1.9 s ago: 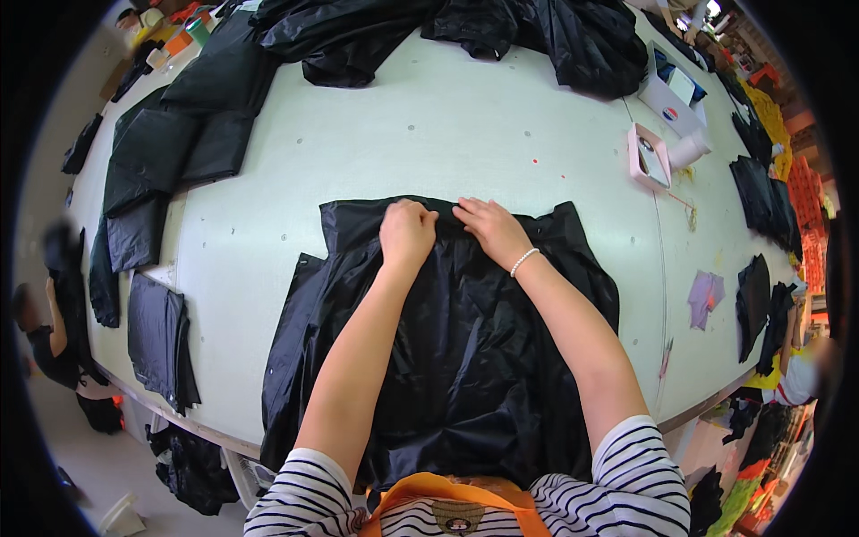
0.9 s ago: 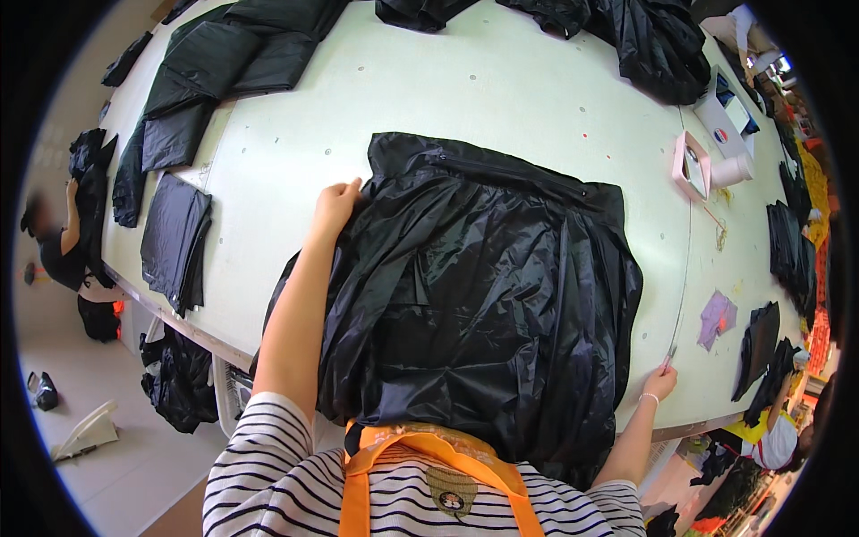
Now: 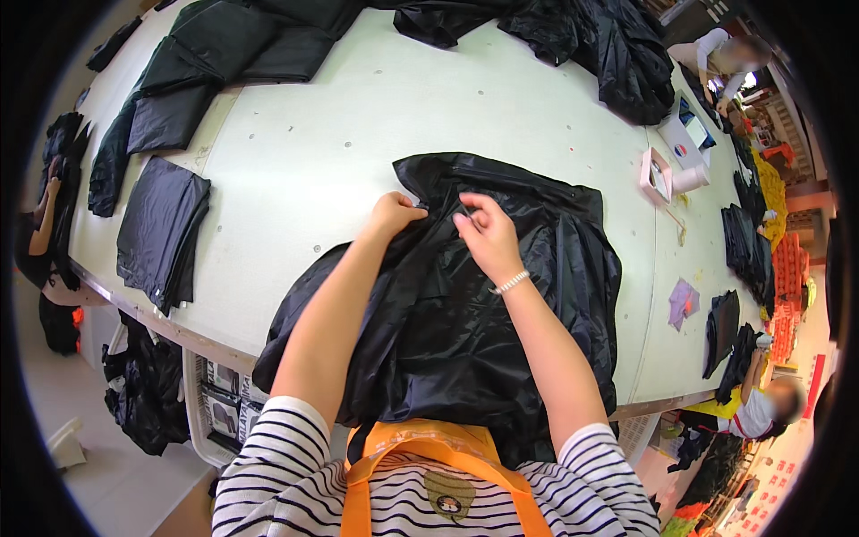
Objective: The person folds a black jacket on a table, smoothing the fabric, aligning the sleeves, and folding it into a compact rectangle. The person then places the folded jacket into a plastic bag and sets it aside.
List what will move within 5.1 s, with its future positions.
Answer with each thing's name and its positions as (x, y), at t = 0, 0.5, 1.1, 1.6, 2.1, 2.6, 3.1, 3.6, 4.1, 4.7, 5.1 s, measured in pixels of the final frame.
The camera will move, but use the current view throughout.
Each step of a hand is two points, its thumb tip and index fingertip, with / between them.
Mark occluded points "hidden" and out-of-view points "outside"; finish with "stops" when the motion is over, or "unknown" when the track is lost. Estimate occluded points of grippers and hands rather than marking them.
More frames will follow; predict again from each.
black jacket: (456, 309) (439, 288) (434, 262) (435, 269) (427, 266) (429, 274) (433, 277) (434, 283) (428, 286) stops
small thread snips: (470, 213) (418, 118) (393, 132) (399, 130) (394, 128) (407, 128) (400, 133) (407, 151) (434, 179) (420, 183) (426, 188)
left hand: (424, 216)/(406, 209) (415, 189)/(410, 182) (399, 166)/(403, 161) (396, 165)/(402, 158) (384, 185)/(380, 174) (393, 185)/(391, 182) (397, 181)/(398, 180) (407, 191)/(402, 188) (412, 197)/(403, 194) (415, 196)/(405, 195) (416, 202)/(409, 199)
right hand: (459, 220)/(464, 203) (428, 143)/(438, 146) (412, 161)/(422, 152) (412, 156)/(420, 160) (401, 154)/(407, 168) (410, 158)/(416, 167) (404, 159)/(415, 169) (417, 175)/(433, 178) (459, 194)/(469, 200) (437, 201)/(456, 197) (439, 204)/(458, 203)

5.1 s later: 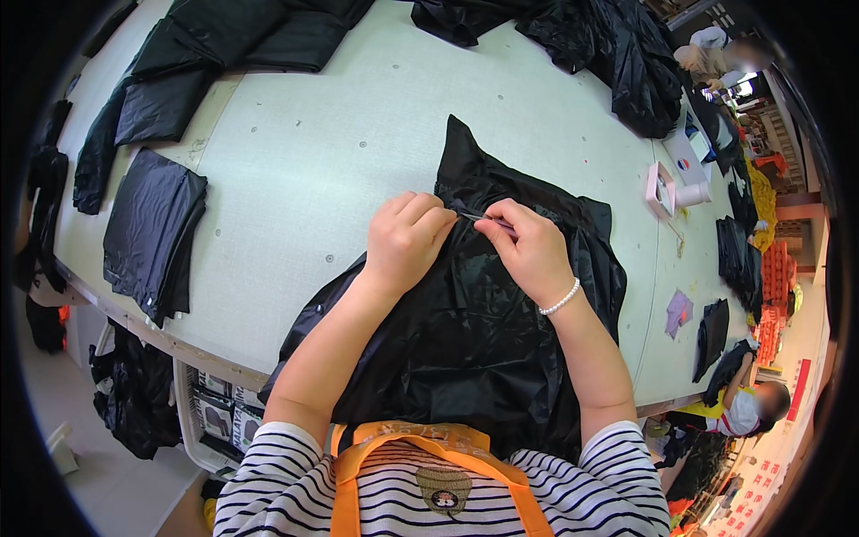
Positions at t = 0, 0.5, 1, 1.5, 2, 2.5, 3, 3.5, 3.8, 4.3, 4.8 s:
black jacket: (463, 311) (462, 314) (471, 318) (479, 325) (483, 338) (485, 348) (494, 305) (531, 311) (561, 306) (541, 317) (470, 472)
small thread snips: (489, 220) (487, 204) (496, 197) (511, 191) (529, 200) (510, 216) (598, 255) (618, 249) (641, 245) hidden hidden
left hand: (450, 219)/(445, 218) (451, 216)/(445, 214) (458, 215)/(453, 210) (456, 216)/(458, 212) (468, 228)/(465, 223) (468, 238)/(465, 231) (364, 168)/(347, 141) (576, 243)/(579, 229) (612, 228)/(601, 215) (530, 280)/(533, 271) outside/(433, 498)
right hand: (478, 224)/(495, 223) (467, 213)/(477, 208) (477, 198)/(475, 201) (493, 196)/(484, 203) (511, 206)/(501, 208) (494, 225)/(488, 233) (594, 250)/(583, 267) (608, 247)/(602, 249) (629, 245)/(621, 228) (607, 310)/(599, 286) (540, 376)/(544, 367)

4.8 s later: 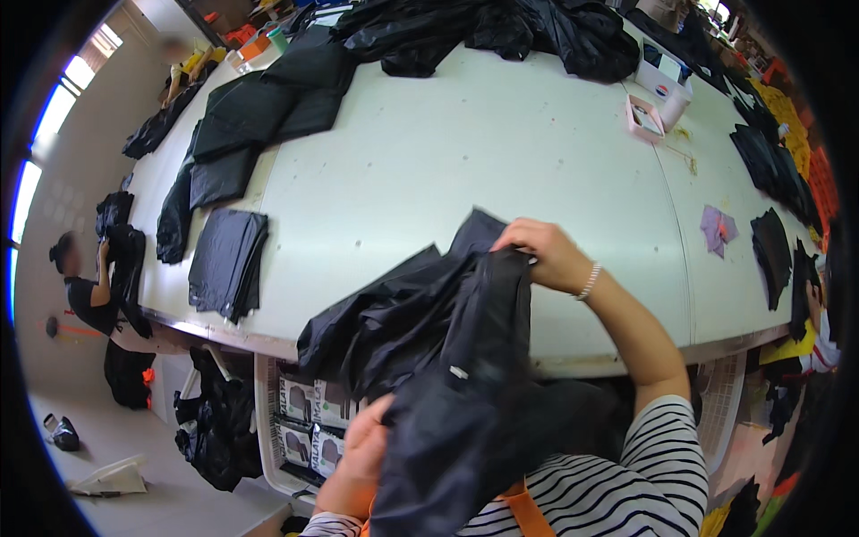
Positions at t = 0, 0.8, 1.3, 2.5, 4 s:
black jacket: (450, 362) (512, 424) (483, 191) (457, 258) (472, 280)
left hand: (390, 431)/(414, 391) (261, 314)/(213, 241) outside (399, 327)/(398, 326) (451, 352)/(458, 357)

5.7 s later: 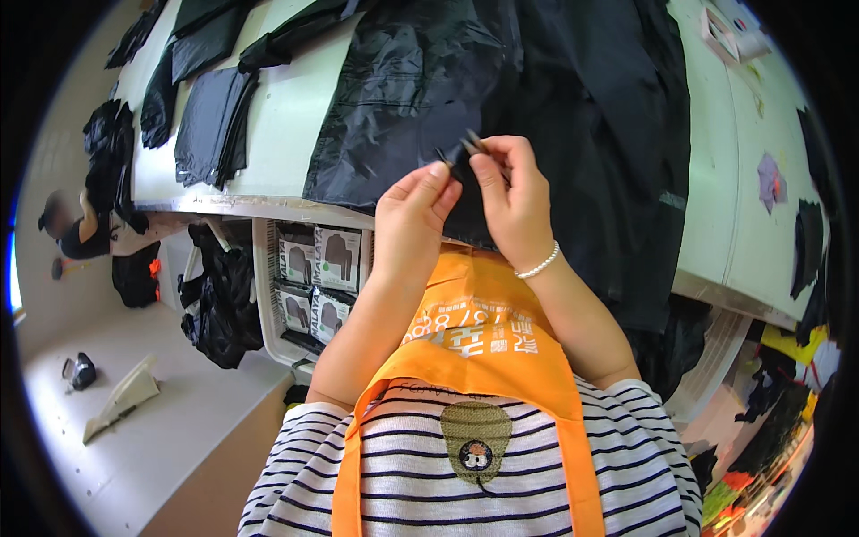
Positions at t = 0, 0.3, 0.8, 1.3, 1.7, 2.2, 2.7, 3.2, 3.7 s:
black jacket: (517, 114) (508, 101) (478, 86) (489, 71) (502, 95) (512, 103) (500, 100) (489, 90) (505, 105)
small thread snips: (483, 150) (431, 156) (466, 204) (333, 87) (354, 85) (384, 85) (342, 71) (325, 68) (336, 73)
left hand: (439, 169)/(449, 169) (351, 174)/(327, 149) (270, 107)/(239, 105) (291, 106)/(275, 100) (290, 154)/(292, 120) (310, 87)/(318, 77) (289, 88)/(301, 76) (280, 74)/(284, 83) (296, 95)/(313, 92)
right hand: (472, 158)/(484, 149) (424, 160)/(423, 141) (465, 199)/(463, 190) (317, 87)/(327, 70) (351, 89)/(355, 86) (367, 88)/(365, 89) (313, 86)/(326, 75) (303, 84)/(311, 78) (317, 82)/(321, 89)

